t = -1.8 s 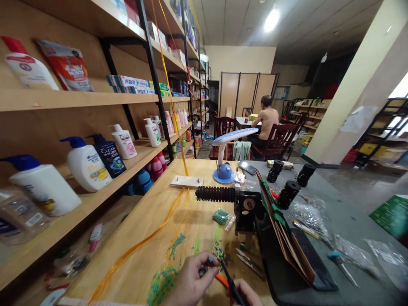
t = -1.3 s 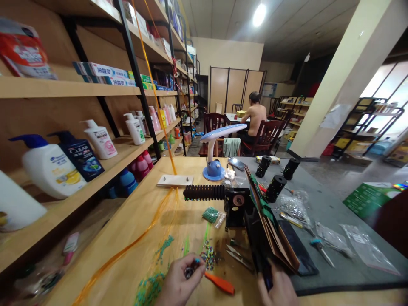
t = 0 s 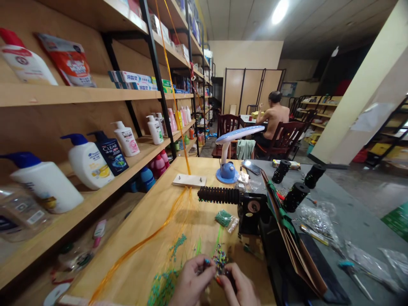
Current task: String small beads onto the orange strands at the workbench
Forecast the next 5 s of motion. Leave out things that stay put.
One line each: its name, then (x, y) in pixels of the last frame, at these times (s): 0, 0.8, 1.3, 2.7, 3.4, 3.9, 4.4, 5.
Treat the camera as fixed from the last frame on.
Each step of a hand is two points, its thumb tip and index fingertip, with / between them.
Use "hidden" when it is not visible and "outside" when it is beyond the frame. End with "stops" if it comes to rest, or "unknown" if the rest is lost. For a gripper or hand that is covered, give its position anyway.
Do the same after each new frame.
small metal thread snips: hidden hidden (249, 272) (223, 273) stops
right hand: (220, 275)/(219, 278) (223, 273)/(223, 287) (246, 271)/(248, 274) (218, 259)/(216, 270) (224, 252)/(222, 275) (221, 250)/(218, 270) (219, 257)/(218, 272) (226, 247)/(223, 277)

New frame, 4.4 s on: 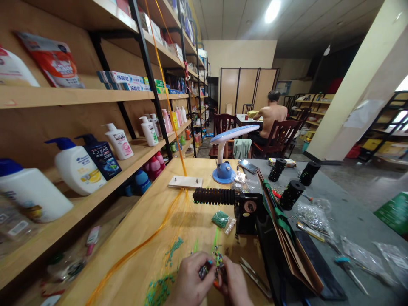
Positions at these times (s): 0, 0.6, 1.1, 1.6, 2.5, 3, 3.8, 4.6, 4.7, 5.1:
small metal thread snips: (220, 275) (220, 274) (220, 275) (220, 275) hidden hidden hidden (248, 266) stops
thin green beaded strand: (205, 270) (206, 269) (206, 270) (207, 270) hidden hidden (200, 263) (205, 260) stops
right hand: (216, 260)/(216, 275) (223, 249)/(221, 280) (215, 261)/(216, 273) (224, 253)/(217, 278) (243, 252)/(246, 252) (232, 263)/(228, 249) (224, 261)/(219, 259) (212, 262)/(211, 268) (212, 261)/(212, 269) (213, 264)/(213, 271)

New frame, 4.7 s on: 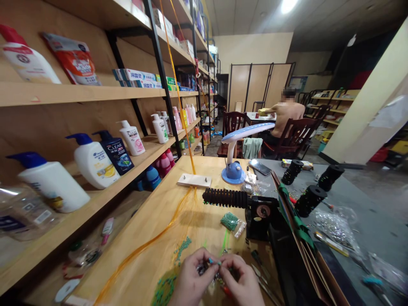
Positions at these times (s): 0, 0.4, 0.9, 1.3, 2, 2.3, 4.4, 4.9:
thin green beaded strand: (214, 265) (215, 268) (214, 267) (214, 265) (211, 265) (207, 268) hidden (198, 296)
left hand: (219, 267)/(216, 268) (220, 268)/(219, 269) (221, 268)/(218, 266) (218, 265)/(219, 268) (213, 267)/(216, 267) (209, 271)/(213, 271) (193, 295)/(197, 303) (205, 297)/(194, 305)

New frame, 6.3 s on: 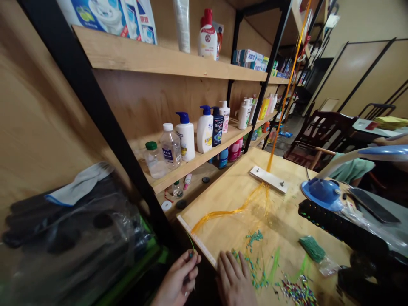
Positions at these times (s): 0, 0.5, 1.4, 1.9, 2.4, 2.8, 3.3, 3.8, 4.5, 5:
thin green beaded strand: (192, 251) (204, 267) (205, 262) (221, 260) (257, 269) (273, 282) (272, 279) stops
left hand: (199, 256)/(196, 256) (209, 267)/(205, 271) (212, 259)/(208, 266) (227, 258)/(222, 263) (261, 269)/(250, 263) (279, 275)/(266, 270) (277, 270)/(265, 263) (277, 271)/(266, 262) (278, 269)/(266, 263) (280, 272)/(267, 264)
right hand: (221, 272)/(215, 258) (217, 273)/(214, 259) (223, 271)/(215, 260) (227, 267)/(221, 267) (268, 276)/(268, 291) (284, 294)/(273, 302) (282, 286)/(270, 293) (277, 281)/(265, 288) stops

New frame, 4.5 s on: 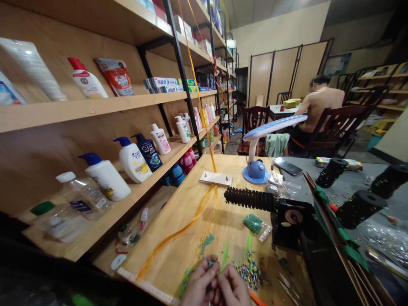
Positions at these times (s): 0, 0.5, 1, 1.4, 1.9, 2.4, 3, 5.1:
thin green beaded strand: (217, 272) (217, 272) (217, 272) (217, 272) (217, 272) (217, 273) (217, 271) (213, 259)
left hand: (217, 261)/(217, 260) (217, 263)/(216, 260) (218, 263)/(215, 259) (218, 263)/(216, 259) (217, 263)/(216, 259) (217, 264)/(214, 260) (217, 264)/(216, 261) (215, 252)/(212, 250)
right hand: (217, 272)/(216, 286) (218, 272)/(217, 286) (217, 272)/(217, 286) (218, 272)/(216, 286) (218, 272)/(215, 286) (218, 272)/(215, 286) (218, 272)/(216, 286) (214, 259)/(214, 273)

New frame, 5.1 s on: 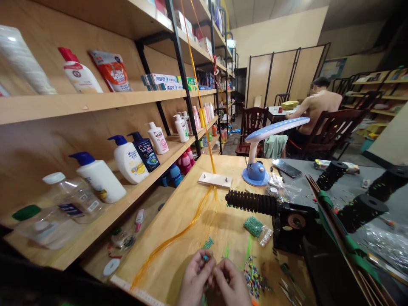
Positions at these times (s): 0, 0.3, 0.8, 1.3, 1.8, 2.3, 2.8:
thin green beaded strand: (214, 265) (210, 262) (205, 255) stops
left hand: (216, 258)/(212, 255) (211, 253)/(209, 252) (205, 247)/(204, 246) (203, 243)/(202, 243) (205, 243)/(202, 243) (206, 243)/(204, 244) (209, 245)/(206, 247)
right hand: (215, 266)/(214, 279) (210, 265)/(213, 276) (206, 257)/(208, 266) (203, 256)/(205, 258) (206, 257)/(207, 259) (209, 256)/(210, 262) unknown

